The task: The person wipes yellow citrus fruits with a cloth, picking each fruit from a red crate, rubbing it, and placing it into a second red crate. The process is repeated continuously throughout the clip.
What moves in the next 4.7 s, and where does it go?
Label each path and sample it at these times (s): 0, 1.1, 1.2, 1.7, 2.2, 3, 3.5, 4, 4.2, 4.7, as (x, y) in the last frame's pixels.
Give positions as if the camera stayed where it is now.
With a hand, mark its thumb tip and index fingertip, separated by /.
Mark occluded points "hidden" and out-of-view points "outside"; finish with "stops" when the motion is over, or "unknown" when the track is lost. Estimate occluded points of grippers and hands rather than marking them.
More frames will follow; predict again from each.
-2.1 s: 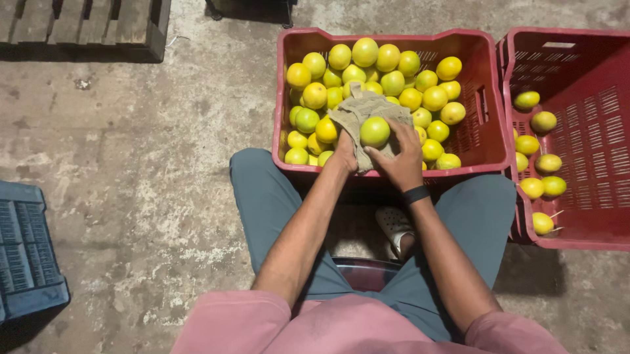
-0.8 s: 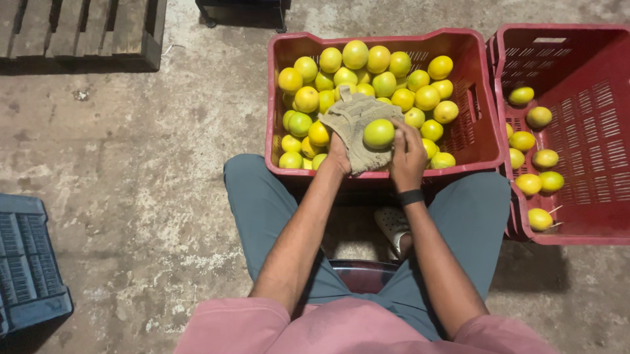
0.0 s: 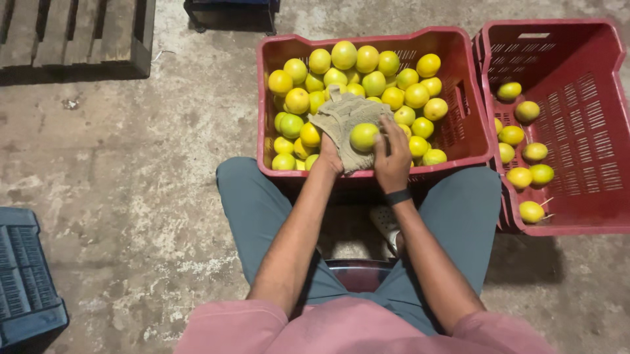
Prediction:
beige cloth: (346, 120) (344, 118) (344, 119) (359, 129) (335, 115) (348, 122) (345, 118) stops
greenish-yellow citrus fruit: (364, 137) (356, 133) (359, 135) (476, 109) (530, 131) (523, 136) stops
yellow citrus fruit: hidden hidden hidden hidden (399, 138) (403, 120) (360, 140) (351, 140) stops
left hand: (332, 111)/(360, 106) (331, 109)/(360, 106) (329, 109)/(357, 103) (326, 114)/(357, 106) (319, 121)/(337, 111) (329, 118)/(356, 112) (331, 114)/(362, 112) (327, 114)/(355, 107) stops
right hand: (376, 134)/(381, 117) (366, 131)/(371, 122) (372, 133)/(381, 112) (458, 124)/(492, 111) (458, 117)/(466, 109) (394, 136)/(409, 107) (363, 142)/(370, 136) (351, 156)/(362, 130) (361, 144)/(367, 137) (360, 158)/(360, 131)

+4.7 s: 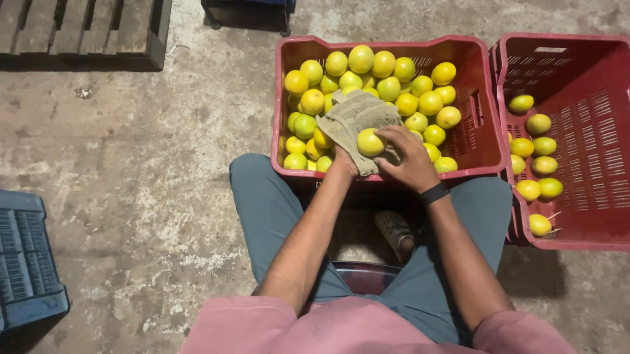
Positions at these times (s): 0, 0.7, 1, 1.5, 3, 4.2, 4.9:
right hand: (377, 159)/(379, 133) (374, 155)/(385, 132) (376, 142)/(383, 135) (372, 152)/(380, 125) (372, 145)/(383, 121) (372, 158)/(378, 133) (373, 152)/(384, 120)

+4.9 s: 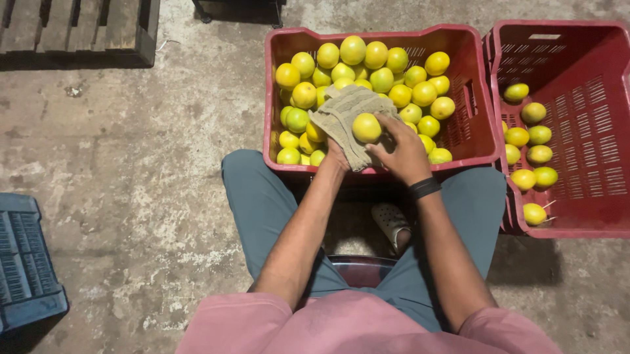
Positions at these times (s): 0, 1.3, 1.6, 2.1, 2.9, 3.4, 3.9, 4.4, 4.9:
beige cloth: (349, 115) (365, 127) (360, 126) (359, 125) (350, 116) (352, 120) (347, 117) (354, 118) (355, 117)
yellow citrus fruit: (367, 128) (561, 146) (523, 145) stops
left hand: (338, 108)/(366, 101) (336, 112)/(367, 109) (333, 113)/(360, 105) (333, 114)/(361, 107) (335, 114)/(360, 104) (337, 112)/(367, 106) (347, 114)/(373, 115) stops
right hand: (367, 148)/(377, 115) (466, 127)/(474, 120) (403, 143)/(415, 128) (404, 140)/(404, 121) (365, 152)/(369, 118) (384, 129)/(387, 125) (359, 146)/(370, 115) (368, 133)/(378, 127) (360, 142)/(370, 126)

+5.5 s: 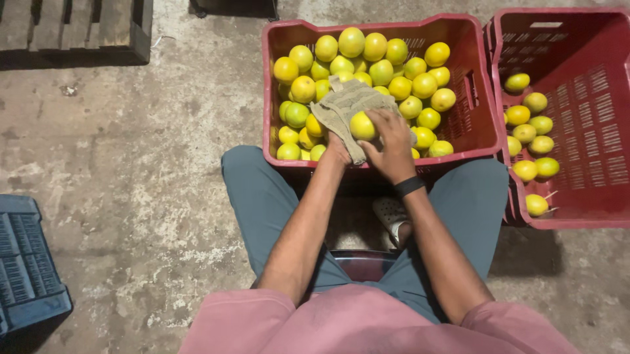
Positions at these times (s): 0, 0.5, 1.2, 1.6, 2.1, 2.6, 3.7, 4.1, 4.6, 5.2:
yellow citrus fruit: (363, 125) (366, 144) (367, 116) (369, 136) (365, 120) (365, 118) (362, 128) (361, 136) (357, 128) (364, 117)
right hand: (359, 144)/(368, 112) (369, 152)/(372, 128) (367, 137)/(368, 109) (369, 151)/(368, 116) (372, 126)/(371, 97) (365, 134)/(367, 96) (364, 143)/(373, 124) (365, 149)/(369, 118) (365, 137)/(370, 110) (372, 135)/(377, 100)

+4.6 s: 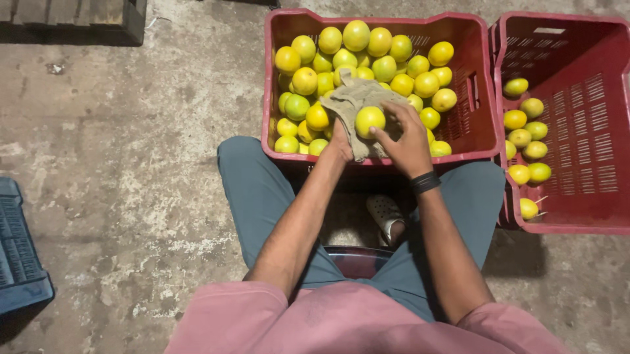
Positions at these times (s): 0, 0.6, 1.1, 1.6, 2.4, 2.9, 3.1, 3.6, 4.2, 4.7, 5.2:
beige cloth: (358, 104) (353, 107) (359, 106) (357, 106) (374, 114) (332, 87) (348, 95) (354, 104) (351, 98) stops
yellow citrus fruit: (370, 122) (376, 110) (377, 137) (378, 113) (511, 135) (540, 84) (540, 84) hidden hidden hidden hidden
deep yellow citrus fruit: hidden hidden hidden hidden hidden hidden hidden (427, 84) (362, 121) (363, 115) (368, 115)
left hand: (351, 98)/(377, 97) (349, 95)/(377, 91) (341, 96)/(370, 91) (345, 94)/(375, 91) (332, 97)/(367, 90) (304, 94)/(330, 84) (313, 100)/(336, 91) (327, 98)/(356, 91) (329, 101)/(358, 97) (328, 102)/(352, 91) (329, 102)/(356, 94)
right hand: (371, 132)/(378, 104) (377, 130)/(385, 94) (375, 153)/(383, 116) (370, 132)/(386, 94) (454, 112)/(464, 101) (383, 129)/(394, 101) (375, 114)/(377, 99) (415, 100)/(440, 75) (364, 120)/(368, 112) (359, 133)/(372, 101) (376, 102)/(384, 101)

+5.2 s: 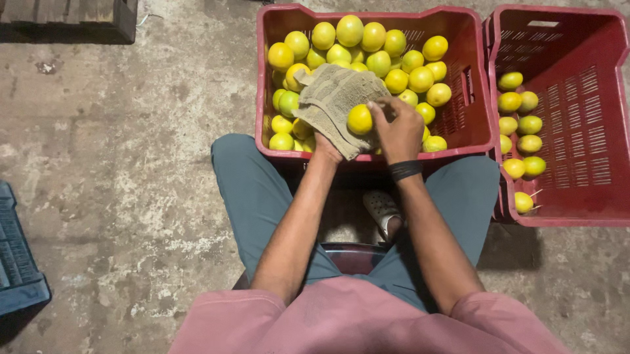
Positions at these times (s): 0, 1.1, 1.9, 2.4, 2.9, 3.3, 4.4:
deep yellow citrus fruit: (360, 119) (357, 113) (354, 117) (356, 109) (352, 121) (358, 103) (351, 131)
left hand: (321, 103)/(348, 95) (326, 105)/(351, 96) (329, 101)/(360, 100) (328, 97)/(356, 91) (327, 99)/(354, 93) (329, 98)/(354, 88) (330, 101)/(357, 95)
right hand: (368, 106)/(376, 104) (353, 129)/(362, 104) (351, 125)/(365, 108) (357, 125)/(363, 99) (359, 108)/(368, 126) (350, 123)/(364, 92) (354, 129)/(362, 122)

